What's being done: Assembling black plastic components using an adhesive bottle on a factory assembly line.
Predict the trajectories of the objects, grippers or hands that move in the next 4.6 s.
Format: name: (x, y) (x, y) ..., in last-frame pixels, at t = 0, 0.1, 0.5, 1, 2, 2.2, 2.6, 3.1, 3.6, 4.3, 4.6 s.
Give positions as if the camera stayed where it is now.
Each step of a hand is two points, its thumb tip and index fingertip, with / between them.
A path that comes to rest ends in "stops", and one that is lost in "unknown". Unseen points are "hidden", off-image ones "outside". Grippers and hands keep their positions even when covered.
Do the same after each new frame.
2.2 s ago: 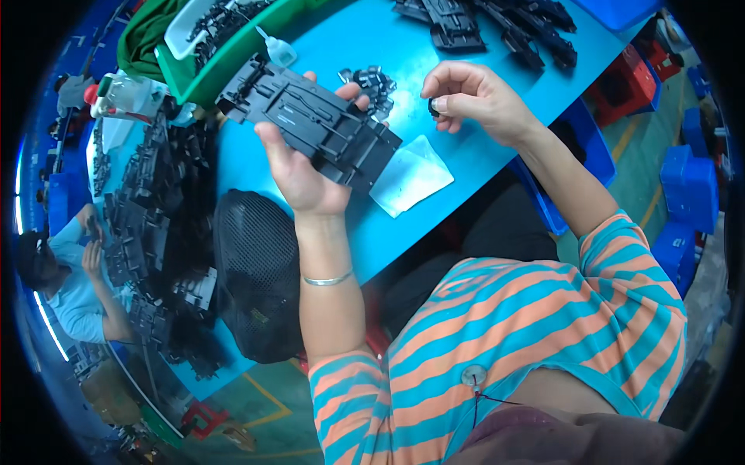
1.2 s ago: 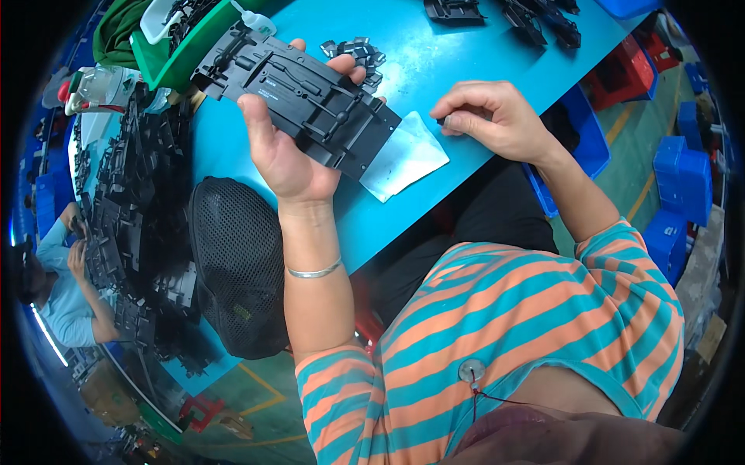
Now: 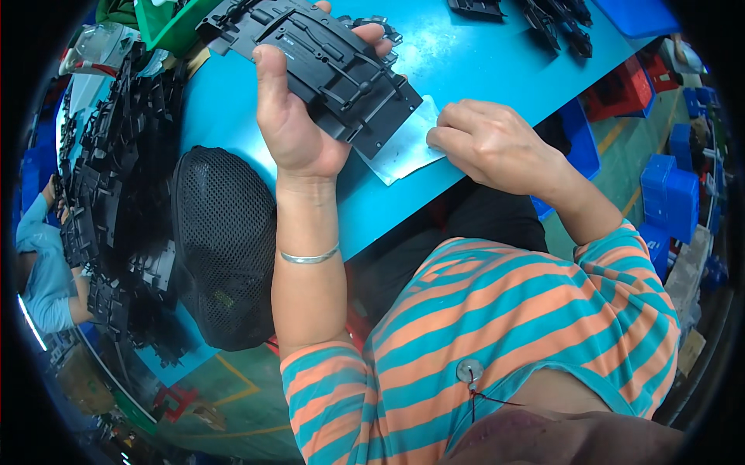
black plastic toy car chassis: (317, 63) (317, 62) (317, 62) (316, 62) (318, 59) (312, 60) (314, 58) (309, 57) (303, 56) (311, 56) (315, 56)
small black plastic piece: (439, 141) (439, 142) (440, 145) (441, 143) (448, 128) (464, 100) (471, 91) (453, 118) (394, 126) (375, 143) (373, 144)
left hand: (243, 56)/(335, 8) (248, 53)/(336, 8) (254, 50)/(330, 10) (254, 50)/(333, 9) (248, 50)/(332, 7) (243, 59)/(328, 15) (242, 57)/(327, 16) (236, 64)/(327, 12) (233, 69)/(326, 14) unknown
right hand: (454, 146)/(446, 139) (454, 145)/(448, 138) (456, 140)/(454, 137) (456, 142)/(457, 138) (462, 124)/(464, 119) (469, 98)/(468, 101) (479, 89)/(475, 97) (462, 113)/(462, 112) (409, 124)/(411, 115) (402, 137)/(395, 130) (400, 140)/(392, 134)

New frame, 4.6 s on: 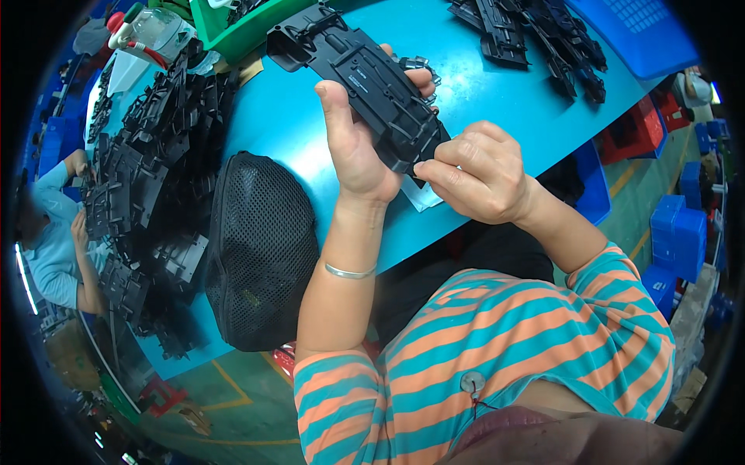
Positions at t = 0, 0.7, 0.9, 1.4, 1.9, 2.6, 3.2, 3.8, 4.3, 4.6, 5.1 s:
black plastic toy car chassis: (369, 88) (362, 88) (338, 88) (336, 89) (335, 89) (340, 90) (346, 87) stops
small black plastic piece: hidden hidden hidden hidden (463, 134) (462, 178) (462, 181) (465, 182) (461, 178) (464, 176) (472, 167)
left hand: (306, 90)/(386, 52) (299, 90)/(380, 53) (276, 95)/(357, 48) unknown
right hand: (435, 172)/(430, 166) (458, 138)/(448, 126) (463, 89)/(455, 78) (440, 75)/(440, 71) (469, 125)/(464, 126) (473, 175)/(472, 170) (473, 179)/(474, 174) (476, 175)/(478, 173) (476, 175)/(478, 172) (478, 174)/(479, 170) (480, 183)/(477, 176)

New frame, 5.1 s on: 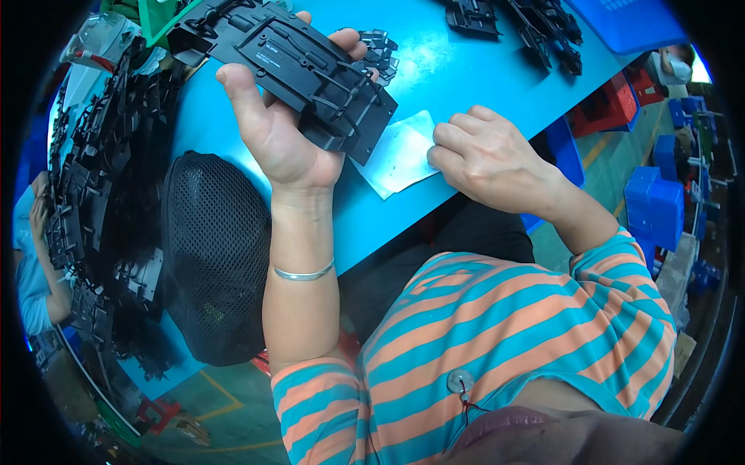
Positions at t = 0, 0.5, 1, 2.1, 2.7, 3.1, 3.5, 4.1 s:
black plastic toy car chassis: (290, 64) (291, 65) (293, 64) (295, 66) (295, 65) (301, 67) (303, 67) (309, 67)
small black plastic piece: (440, 144) (449, 133) (478, 100) (435, 162) (456, 117) (459, 99) (451, 103) (452, 81)
left hand: (213, 80)/(307, 22) (215, 75)/(306, 22) (219, 81)/(308, 28) (216, 76)/(312, 23) (216, 79)/(312, 24) (220, 78)/(325, 25) stops
right hand: (450, 161)/(447, 154) (462, 125)/(462, 130) (486, 99)/(481, 102) (449, 154)/(447, 152) (461, 113)/(459, 116) (467, 92)/(460, 101) (459, 99)/(455, 102) (459, 76)/(454, 84)

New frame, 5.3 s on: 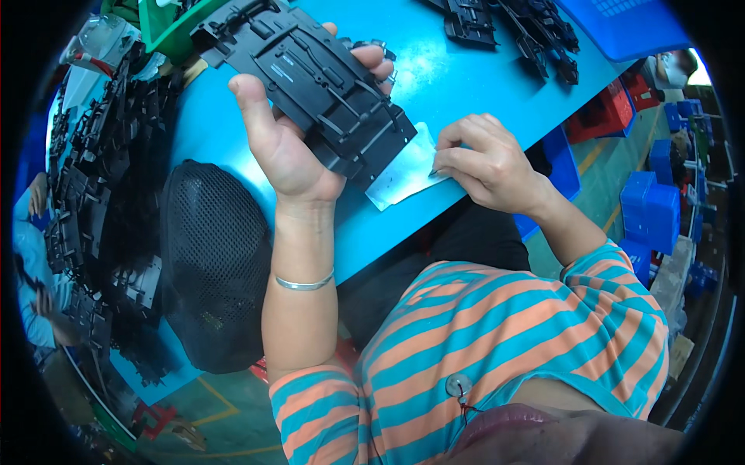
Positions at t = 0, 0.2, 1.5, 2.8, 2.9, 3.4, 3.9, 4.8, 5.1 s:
black plastic toy car chassis: (307, 85) (305, 85) (317, 78) (316, 76) (317, 76) (319, 73) (304, 78) (276, 113) (264, 126)
small black plastic piece: (434, 172) (447, 138) (409, 137) (409, 142) (409, 142) (418, 139) hidden hidden hidden
left hand: (220, 90)/(330, 33) (223, 96)/(333, 39) (245, 93)/(348, 42) (243, 102)/(348, 45) (246, 101)/(349, 45) (242, 96)/(353, 41) (222, 94)/(333, 29) (182, 125)/(281, 48) (171, 144)/(273, 58)
right hand: (452, 164)/(446, 164) (462, 141)/(461, 140) (433, 135)/(427, 129) (433, 136)/(426, 134) (431, 138)/(426, 133) (431, 139)/(434, 131) (479, 132)/(482, 119) (448, 125)/(414, 103) (436, 135)/(396, 119)

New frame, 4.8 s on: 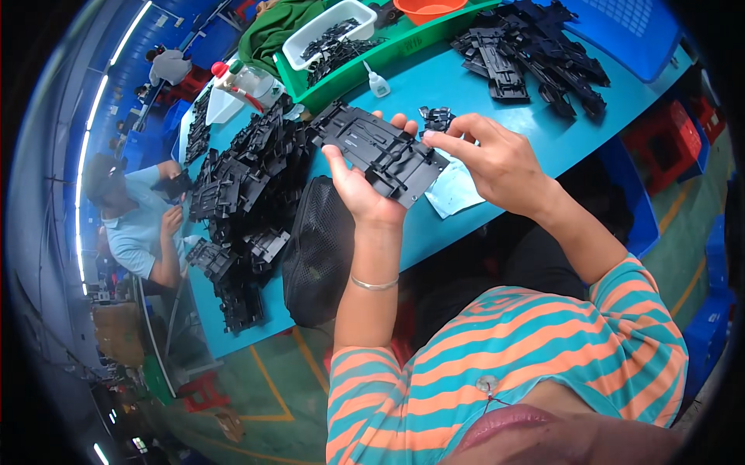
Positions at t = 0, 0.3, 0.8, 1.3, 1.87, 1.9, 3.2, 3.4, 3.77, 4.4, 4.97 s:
black plastic toy car chassis: (377, 149) (370, 155) (343, 160) (346, 158) (345, 158) (346, 159) (349, 159) (349, 159) (349, 159) (354, 155) (360, 158)
small white glue bottle: (378, 85) (378, 85) (378, 85) (382, 84) (508, 132) (512, 136) (504, 161) (507, 160) (509, 159) (524, 154) (526, 131)
left hand: (324, 148)/(378, 114) (318, 156)/(374, 119) (304, 184)/(348, 128) (315, 179)/(357, 132) (302, 173)/(347, 129) stops
right hand: (468, 153)/(439, 140) (465, 161)/(434, 150) (422, 103)/(418, 86) (379, 92)/(386, 80) (534, 130)/(511, 116) (539, 134)/(520, 121) (534, 155)/(523, 145) (535, 155)/(524, 144) (536, 155)/(525, 144) (549, 150)/(539, 143) (534, 140)/(531, 132)

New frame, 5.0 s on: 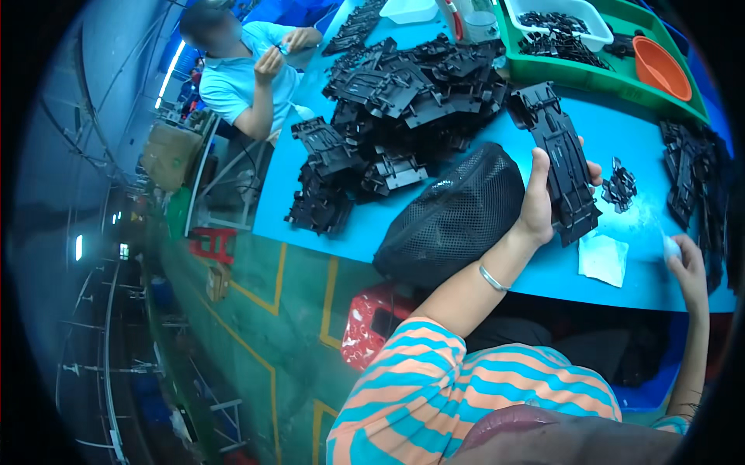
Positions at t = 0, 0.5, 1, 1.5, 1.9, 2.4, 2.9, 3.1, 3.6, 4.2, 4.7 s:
black plastic toy car chassis: (559, 158) (549, 147) (542, 152) (544, 151) (547, 150) (544, 150) (414, 111) (313, 113) hidden hidden hidden
small white glue bottle: (672, 249) (618, 112) (593, 103) stops
black plastic toy car chassis: (682, 180) (682, 180) (682, 180) (682, 180) (682, 180) (682, 180) (682, 180) (691, 174) (684, 173) (559, 128) (572, 140)
left hand: (530, 143)/(578, 142) (513, 135)/(562, 129) (495, 136)/(554, 124) (498, 140)/(559, 125) (504, 141)/(560, 127) (500, 138)/(555, 125) (367, 103)/(447, 80) (273, 96)/(313, 87) (412, 95)/(426, 77) (549, 129)/(577, 118) (547, 131)/(592, 127)
right hand: (668, 258)/(669, 249) (615, 118)/(616, 116) (600, 113)/(603, 101) (604, 216)/(607, 206) (600, 214)/(601, 207) (662, 204)/(674, 177) (683, 201)/(694, 178) (698, 200)/(708, 183) (664, 240)/(705, 211) (625, 183)/(624, 173) (639, 185)/(641, 183)

